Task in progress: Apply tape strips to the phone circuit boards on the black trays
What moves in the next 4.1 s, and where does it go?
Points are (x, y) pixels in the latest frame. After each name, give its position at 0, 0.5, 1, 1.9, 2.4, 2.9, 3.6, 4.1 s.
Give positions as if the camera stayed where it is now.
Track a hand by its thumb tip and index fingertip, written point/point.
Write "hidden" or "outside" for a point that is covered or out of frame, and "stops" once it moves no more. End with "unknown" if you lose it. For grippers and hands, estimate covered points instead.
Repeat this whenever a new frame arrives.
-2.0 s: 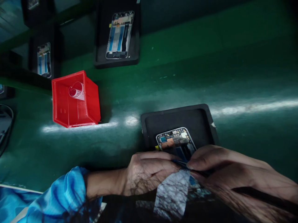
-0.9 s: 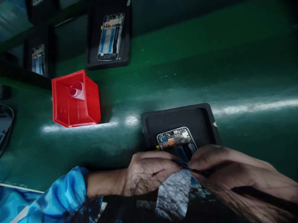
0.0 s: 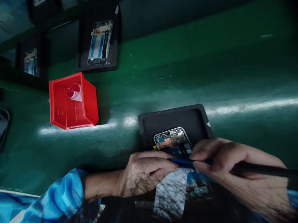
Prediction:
black stick tool: (254, 169) (260, 141) (259, 145) (272, 215) (252, 209) (255, 196) (240, 136) (239, 141)
blue film sheet: (185, 164) (201, 169) (202, 169) (189, 165) (183, 162) (183, 161) (195, 167) (196, 167)
left hand: (171, 174)/(179, 170) (170, 175)/(178, 168) (170, 177)/(179, 168) (170, 168)/(176, 165) (171, 170)/(177, 165) stops
right hand: (205, 168)/(216, 171) (199, 139)/(213, 145) (199, 140)/(210, 146) (218, 191)/(231, 192) (208, 189)/(205, 199) (206, 181)/(216, 192) (190, 133)/(200, 136) (188, 136)/(197, 140)

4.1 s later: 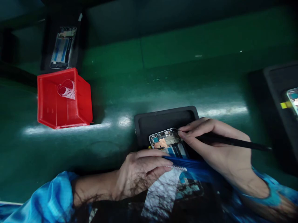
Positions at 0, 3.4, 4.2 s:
black stick tool: (228, 141) outside outside
blue film sheet: (189, 167) (200, 160) (201, 167)
white tape backing strip: (161, 193) (147, 201) (144, 215)
left hand: (166, 171)/(171, 165) (139, 167)/(141, 162) (213, 192)/(210, 147)
right hand: (181, 136)/(190, 140) (267, 166)/(259, 149) (233, 160)/(228, 144)

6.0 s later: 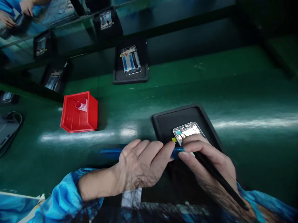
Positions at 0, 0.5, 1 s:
black stick tool: (219, 177) (215, 186) (218, 188)
left hand: (167, 159)/(172, 143) (163, 160)/(172, 148) (162, 166)/(172, 152)
right hand: (179, 154)/(182, 155) (177, 162)/(178, 154) (179, 162)/(179, 157)

